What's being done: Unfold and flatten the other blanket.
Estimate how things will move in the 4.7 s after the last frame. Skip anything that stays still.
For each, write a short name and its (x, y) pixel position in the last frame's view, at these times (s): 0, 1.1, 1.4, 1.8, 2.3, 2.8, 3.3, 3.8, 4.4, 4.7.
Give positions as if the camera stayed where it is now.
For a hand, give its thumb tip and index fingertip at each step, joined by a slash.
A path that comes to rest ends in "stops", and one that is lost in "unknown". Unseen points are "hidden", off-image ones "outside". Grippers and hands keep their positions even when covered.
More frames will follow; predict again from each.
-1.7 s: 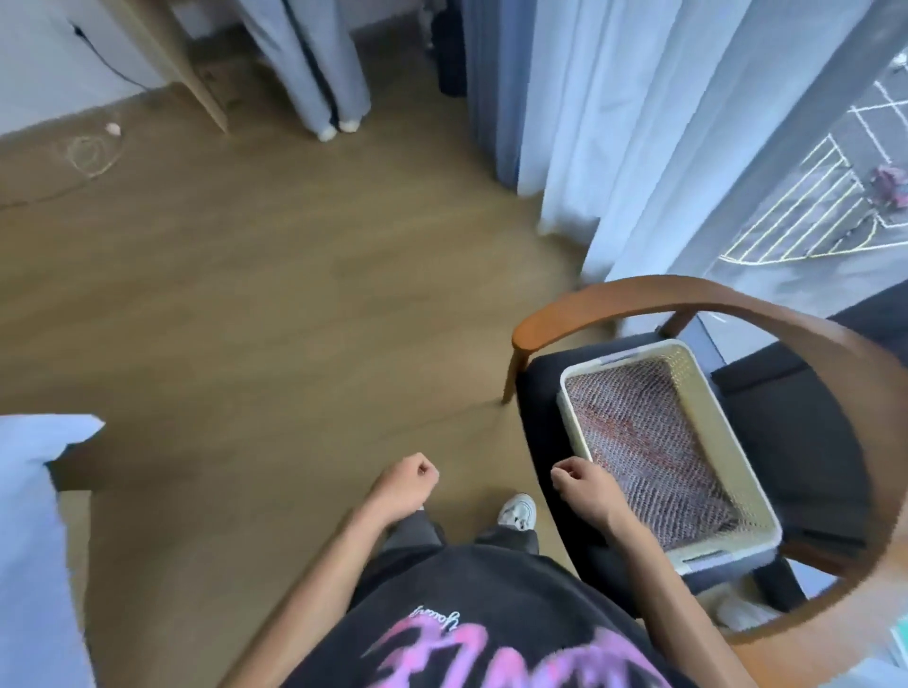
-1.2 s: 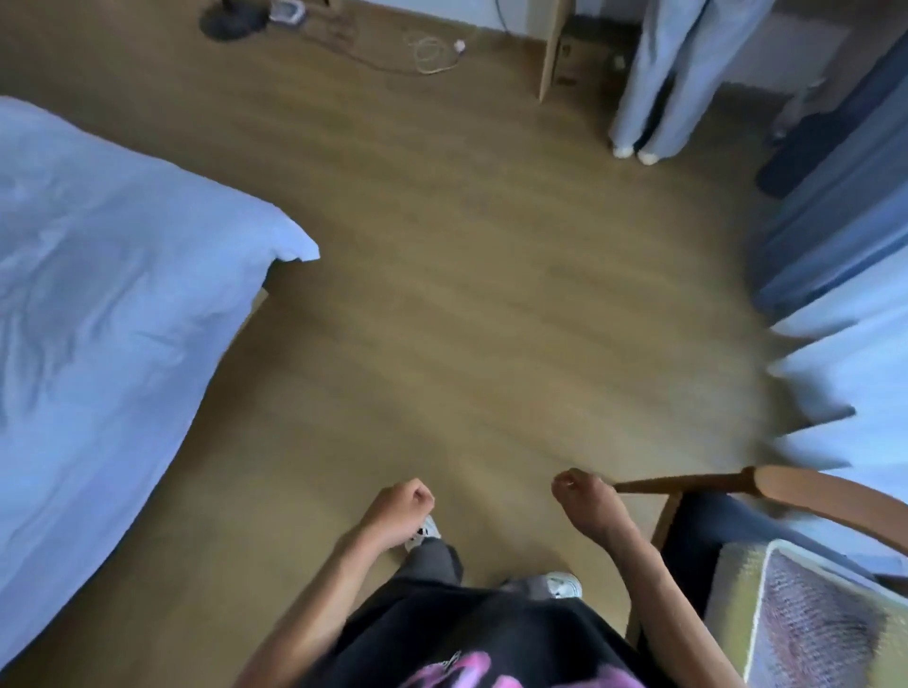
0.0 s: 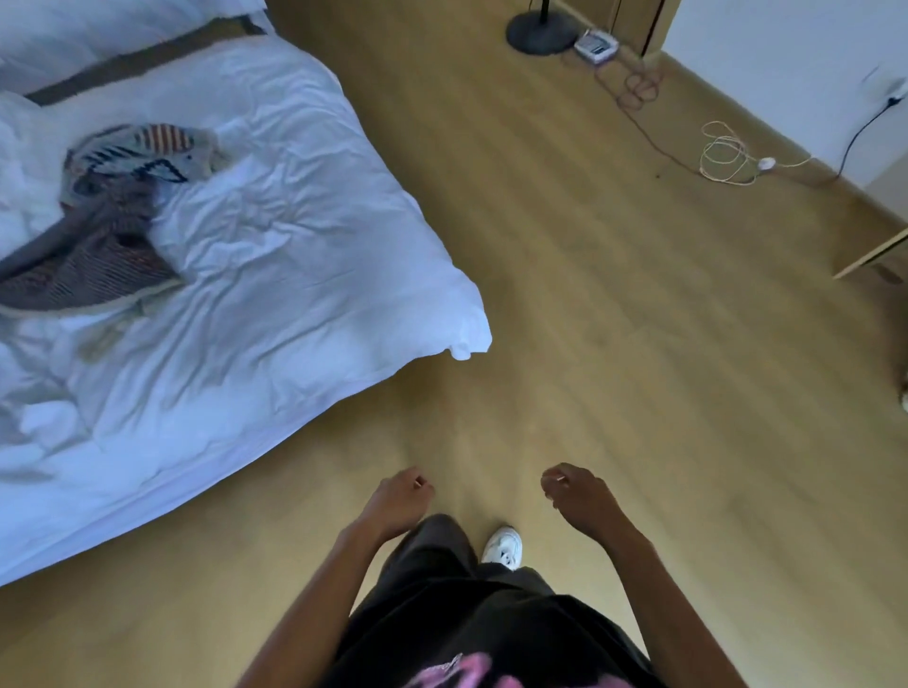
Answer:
patterned knit blanket with tassels: (113, 213) (113, 213) (113, 213) (113, 213) (113, 213) (113, 213) (113, 213) (113, 206) (149, 183) (154, 179)
left hand: (426, 488)/(431, 499) (453, 170)/(455, 182) (440, 131)/(445, 137) (395, 111)/(400, 116) (299, 102)/(307, 106) (249, 127)/(258, 132) (151, 173)/(146, 179) (111, 225)/(91, 224) (237, 183)/(241, 197) (242, 199)/(236, 206)
right hand: (544, 481)/(539, 488) (539, 147)/(539, 160) (518, 83)/(519, 89) (433, 67)/(437, 66) (311, 53)/(317, 52) (237, 85)/(244, 85) (157, 160)/(146, 170) (140, 184)/(119, 182) (198, 165)/(201, 179) (242, 177)/(236, 182)

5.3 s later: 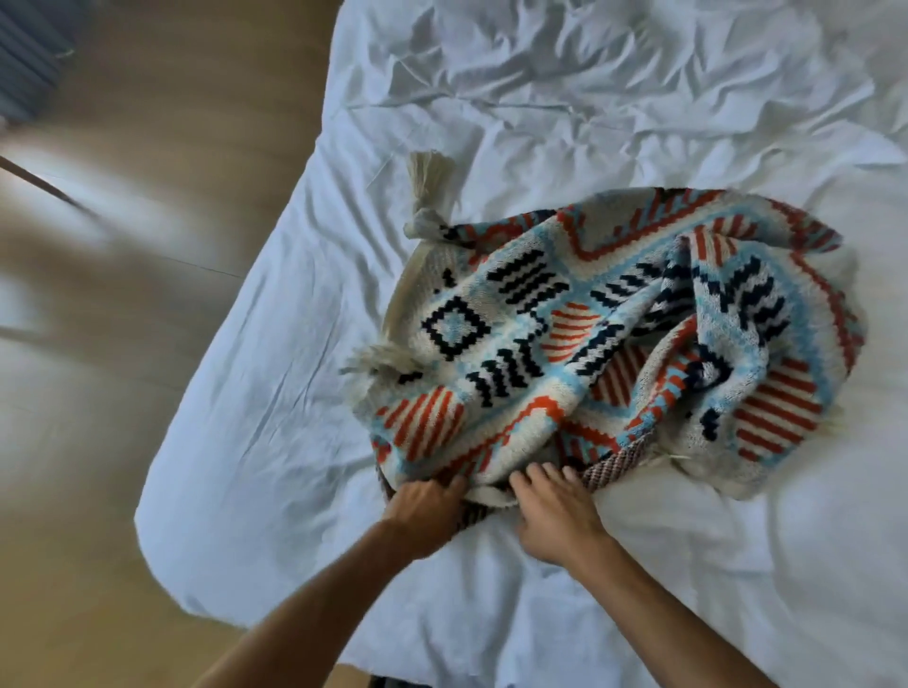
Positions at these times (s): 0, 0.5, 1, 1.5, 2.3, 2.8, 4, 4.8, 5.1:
patterned knit blanket with tassels: (624, 340) (612, 353) (592, 364) (569, 373) (564, 372) (552, 359) (490, 290) (496, 289) (518, 306)
left hand: (463, 504)/(457, 481) (398, 501)/(405, 466) (326, 531)/(341, 501) (292, 580)/(315, 535) (250, 628)/(265, 575) (349, 427)/(348, 406) (322, 220)/(325, 203) (324, 343)/(313, 345) (312, 434)/(299, 427)
right hand: (521, 509)/(514, 476) (512, 557)/(521, 544) (425, 535)/(412, 521) (421, 566)/(412, 541) (430, 587)/(420, 585) (401, 424)/(396, 424) (408, 104)/(422, 92) (367, 379)/(371, 360) (379, 556)/(379, 512)

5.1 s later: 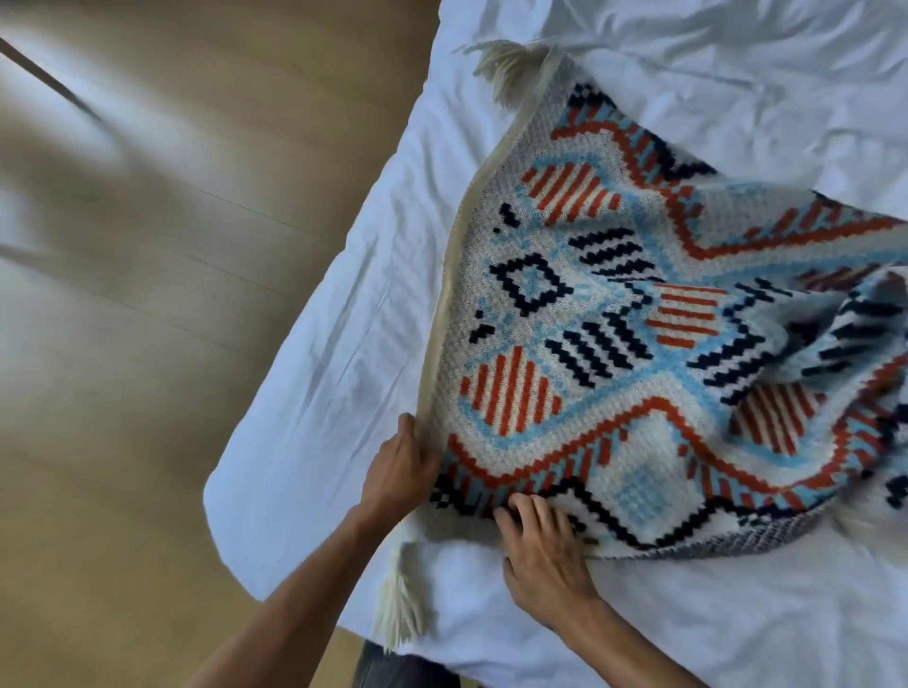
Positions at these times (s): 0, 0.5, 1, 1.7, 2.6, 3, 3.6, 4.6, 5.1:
patterned knit blanket with tassels: (709, 333) (720, 362) (712, 388) (720, 386) (758, 403) (742, 401) (740, 423) (806, 496) (832, 503)
left hand: (433, 444)/(420, 436) (361, 475)/(364, 487) (341, 493)/(338, 464) (706, 544)/(703, 507) (730, 537)/(739, 486) (724, 525)/(738, 499) (738, 550)/(758, 521) (893, 664)/(900, 604) (892, 664)/outside
right hand: (512, 589)/(507, 539) (514, 546)/(505, 518) (494, 568)/(476, 526) (825, 544)/(825, 510) outside outside outside outside outside

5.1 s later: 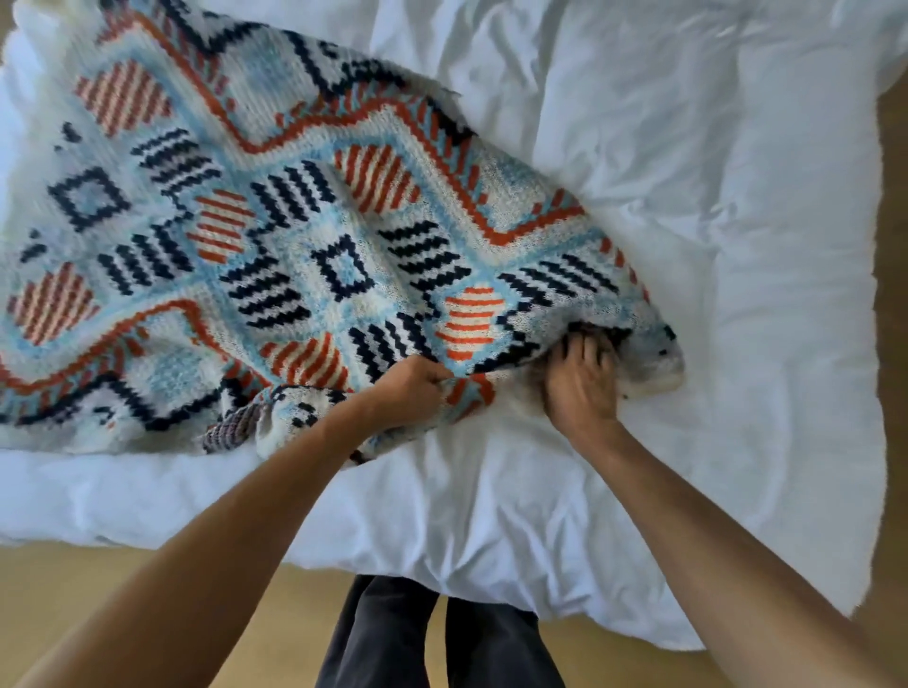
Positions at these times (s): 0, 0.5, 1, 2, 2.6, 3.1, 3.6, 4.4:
patterned knit blanket with tassels: (326, 262) (351, 276) (351, 280) (352, 279) (358, 280) (355, 279) (357, 279) (382, 279)
left hand: (419, 389)/(434, 405) (447, 399)/(464, 404) (445, 498)/(460, 438) (438, 358)/(418, 390) (496, 342)/(497, 320) (438, 312)/(430, 345) (527, 432)/(530, 421) (591, 423)/(577, 430)
right hand: (559, 365)/(562, 347) (696, 453)/(694, 457) (555, 421)/(552, 428) (533, 368)/(527, 370) (540, 362)/(549, 372) (516, 352)/(509, 337) (604, 468)/(616, 442) (665, 413)/(658, 417)

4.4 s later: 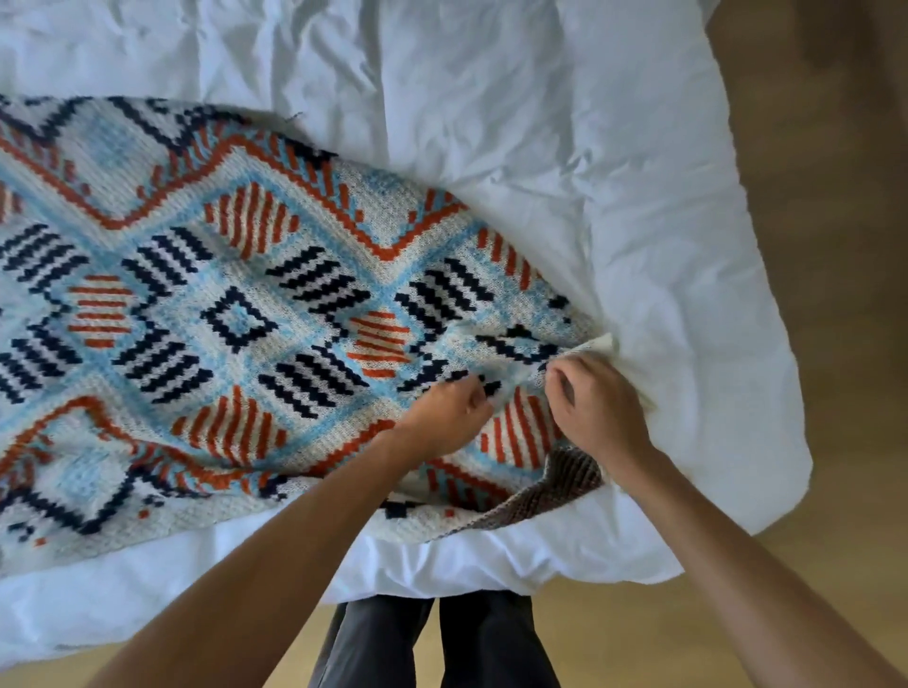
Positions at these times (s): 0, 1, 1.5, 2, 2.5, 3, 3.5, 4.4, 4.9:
patterned knit blanket with tassels: (241, 319) (231, 318) (233, 315) (234, 318) (292, 283) (319, 277) (311, 239) (251, 266) (251, 279)
left hand: (493, 398)/(486, 408) (380, 366)/(368, 331) (340, 274)/(343, 249) (333, 251)/(331, 243) (375, 91)/(375, 91) (361, 112)/(358, 63) (359, 17)/(354, 7) (436, 347)/(440, 318) (411, 494)/(428, 451)
right hand: (551, 370)/(551, 375) (435, 336)/(446, 344) (458, 304)/(459, 287) (465, 318)/(470, 312) (566, 75)/(572, 72) (547, 96)/(547, 45) outside (524, 350)/(523, 332) (600, 508)/(596, 459)

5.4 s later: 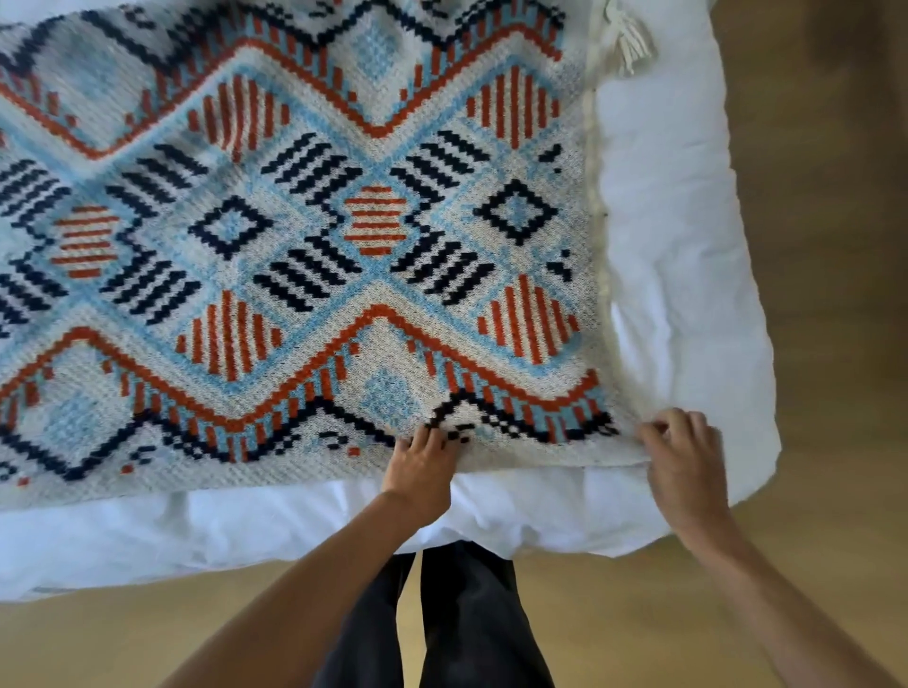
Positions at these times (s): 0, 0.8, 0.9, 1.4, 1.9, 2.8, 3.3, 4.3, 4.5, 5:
patterned knit blanket with tassels: (238, 230) (284, 223) (286, 221) (233, 204) (116, 212) outside outside outside outside outside
left hand: (432, 469)/(450, 435) (501, 446)/(521, 436) (509, 433)/(523, 422) (533, 275)/(522, 270) (267, 208)/(272, 230) outside outside outside outside outside
right hand: (681, 459)/(657, 439) (630, 426)/(635, 415) (614, 408)/(624, 404) (472, 412)/(471, 401) (260, 441)/(260, 442) outside outside outside outside outside

